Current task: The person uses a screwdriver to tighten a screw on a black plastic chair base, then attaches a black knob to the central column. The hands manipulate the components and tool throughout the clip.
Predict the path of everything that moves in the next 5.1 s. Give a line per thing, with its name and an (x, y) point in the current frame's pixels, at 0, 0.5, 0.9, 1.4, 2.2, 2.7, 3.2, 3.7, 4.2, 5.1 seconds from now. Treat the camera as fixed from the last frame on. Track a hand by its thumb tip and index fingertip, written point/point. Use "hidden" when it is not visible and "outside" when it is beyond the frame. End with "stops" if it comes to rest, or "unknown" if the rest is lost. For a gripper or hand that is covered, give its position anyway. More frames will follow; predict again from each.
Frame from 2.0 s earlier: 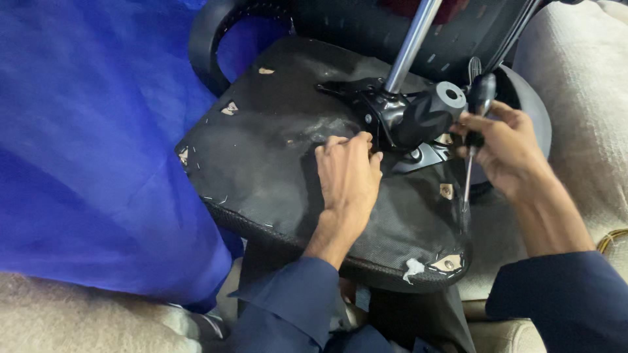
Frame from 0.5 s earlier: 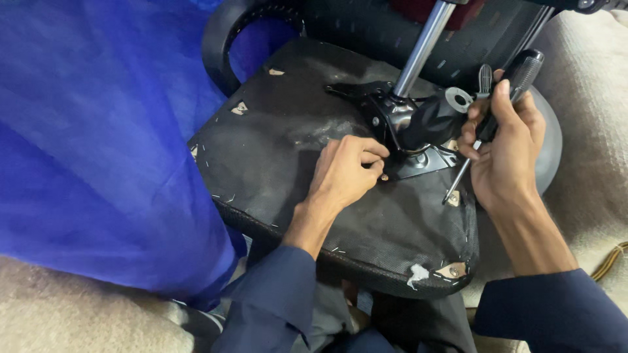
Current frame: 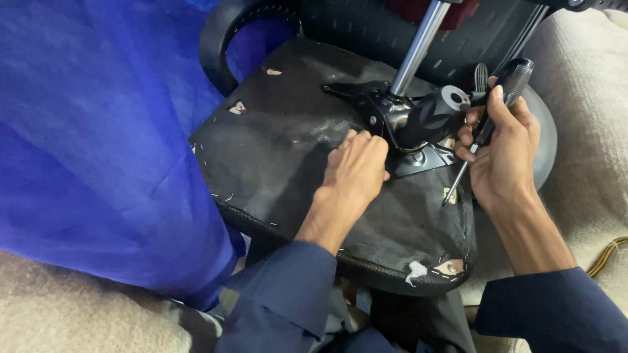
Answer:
black-handled screwdriver: (485, 132) (484, 136) (474, 147) (457, 157) (433, 159) (418, 153) (409, 148) (404, 149) (397, 152) (399, 154)
black chair tilt mechanism with knob and lever: (407, 126) (407, 125) (408, 125) (405, 124) (384, 124) (368, 128) (360, 127) (352, 125) (343, 127) (348, 124)
left hand: (389, 171)/(377, 162) (388, 177)/(378, 174) (401, 157)/(389, 150) (384, 147)/(370, 146) (335, 144)/(339, 141) (322, 135)/(328, 127) (314, 130)/(322, 120) (303, 126)/(313, 116) (302, 126)/(309, 113) (303, 128)/(314, 109)
right hand: (500, 88)/(486, 88) (499, 95)/(486, 97) (483, 108)/(470, 121) (448, 130)/(441, 123) (410, 142)/(415, 128) (395, 160)/(399, 136) (388, 159)/(392, 146) (383, 163)/(384, 153) (374, 167)/(377, 153) (378, 166)/(378, 153)

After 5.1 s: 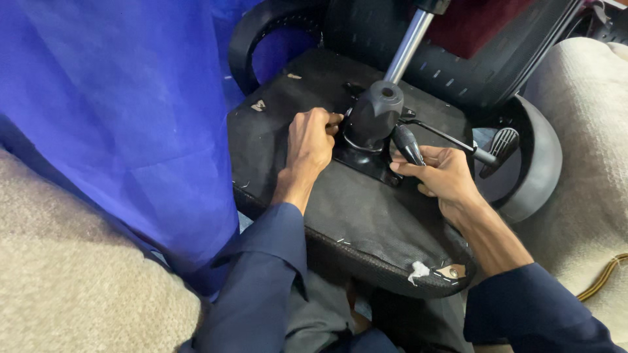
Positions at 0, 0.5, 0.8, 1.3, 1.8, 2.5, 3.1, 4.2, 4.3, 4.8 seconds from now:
black-handled screwdriver: (416, 159) (415, 158) (423, 157) (433, 157) (458, 137) (472, 148) (468, 144) (455, 133) (458, 130) (442, 129)
small metal screw: hidden hidden hidden hidden hidden (359, 156) (383, 180) hidden hidden hidden
left hand: (327, 129)/(338, 112) (332, 127)/(337, 118) (332, 125)/(333, 111) (345, 132)/(337, 121) (343, 127)/(337, 130) (371, 153)/(366, 154) (402, 181)/(390, 180) (427, 151)/(431, 121) (430, 149)/(428, 126) (424, 147)/(424, 120)
right hand: (395, 169)/(396, 158) (394, 167)/(396, 161) (403, 162)/(402, 160) (412, 152)/(415, 161) (478, 107)/(450, 110) (490, 130)/(495, 117) (446, 141)/(468, 128) (439, 144)/(457, 121) (442, 150)/(460, 126) (428, 145)/(442, 125)

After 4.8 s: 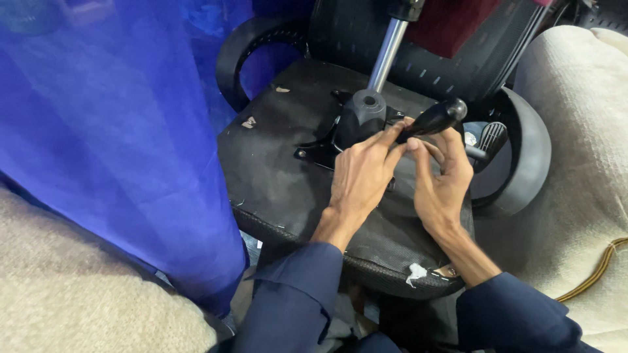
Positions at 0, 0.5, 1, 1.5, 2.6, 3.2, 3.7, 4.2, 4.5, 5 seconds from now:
black-handled screwdriver: (425, 125) (413, 124) (401, 135) (396, 140) (414, 140) (414, 139) (412, 142) (411, 144) (415, 131) (417, 129)
left hand: (410, 143)/(408, 117) (396, 147)/(394, 120) (388, 156)/(383, 132) (385, 158)/(370, 148) (401, 154)/(385, 140) (403, 158)/(396, 136) (400, 157)/(390, 130) (397, 156)/(387, 139) (404, 147)/(398, 125) (404, 147)/(402, 119)
right hand: (413, 141)/(425, 120) (397, 139)/(409, 118) (384, 146)/(399, 123) (379, 150)/(391, 129) (389, 146)/(412, 117) (398, 146)/(418, 122) (390, 147)/(411, 119) (385, 148)/(408, 126) (402, 144)/(427, 112) (409, 146)/(426, 121)

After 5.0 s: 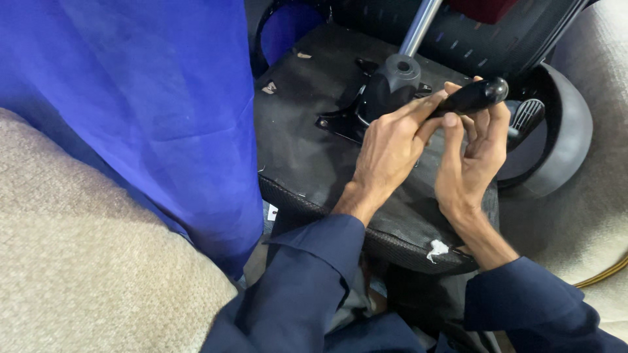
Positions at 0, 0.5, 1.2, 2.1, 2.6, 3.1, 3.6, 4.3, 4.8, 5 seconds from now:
black-handled screwdriver: (463, 100) (463, 101) (473, 88) (470, 95) (469, 99) (463, 99) (466, 111) (462, 124) (455, 124) (459, 116)
left hand: (445, 120)/(447, 89) (441, 126)/(444, 89) (450, 117)/(448, 88) (448, 120)/(441, 90) (446, 119)/(432, 100) (441, 123)/(431, 98) (452, 133)/(446, 106) (441, 141)/(436, 111) (433, 140)/(423, 115) (441, 129)/(447, 98)
right hand: (453, 118)/(476, 91) (453, 114)/(490, 87) (472, 102)/(500, 70) (457, 98)/(503, 70) (449, 105)/(474, 82) (441, 112)/(469, 74) (444, 127)/(468, 87) (446, 130)/(464, 95) (438, 131)/(452, 98) (446, 129)/(462, 86)

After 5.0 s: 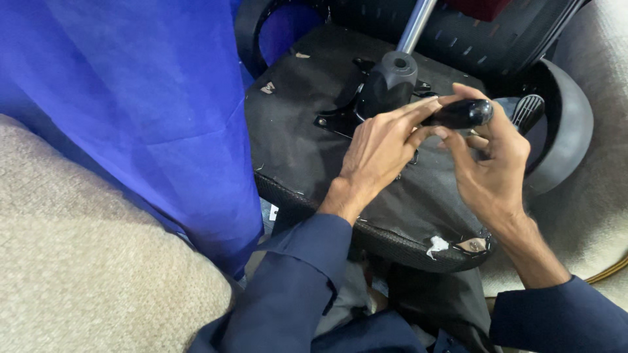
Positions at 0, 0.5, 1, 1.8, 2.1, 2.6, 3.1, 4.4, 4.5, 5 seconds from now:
black-handled screwdriver: (453, 115) (461, 107) (456, 120) (463, 105) (459, 117) (468, 120) (467, 121) (471, 110) stops
left hand: (436, 127)/(442, 97) (436, 131)/(432, 103) (433, 130)/(421, 108) (435, 124)/(438, 86) (438, 131)/(423, 111) (441, 131)/(426, 106) (441, 131)/(429, 110) (443, 129)/(438, 103) (442, 128)/(432, 107) (440, 127)/(432, 107)
right hand: (440, 127)/(455, 85) (450, 115)/(470, 80) (431, 123)/(449, 104) (446, 120)/(485, 83) (438, 124)/(461, 95) (444, 120)/(473, 93) (444, 124)/(472, 93) (455, 124)/(484, 90) stops

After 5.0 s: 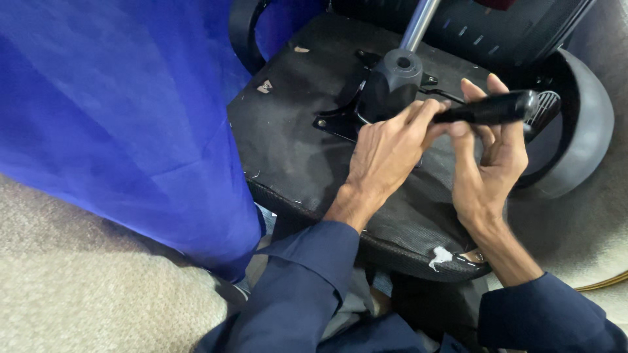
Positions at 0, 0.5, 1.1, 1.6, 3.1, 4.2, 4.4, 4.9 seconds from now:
black-handled screwdriver: (479, 112) (475, 116) (480, 125) (476, 124) (474, 123) (483, 124) (509, 125) (495, 126)
left hand: (446, 128)/(437, 107) (448, 127)/(433, 108) (451, 133)/(434, 109) (448, 134)/(433, 108) (449, 134)/(429, 110) (450, 134)/(437, 111) (462, 135)/(450, 105) (406, 152)/(401, 140)
right hand: (457, 126)/(492, 92) (455, 129)/(485, 90) (457, 128)/(480, 104) (453, 124)/(482, 102) (448, 126)/(474, 96) (462, 124)/(504, 99) (489, 124)/(550, 99) (497, 123)/(551, 99)

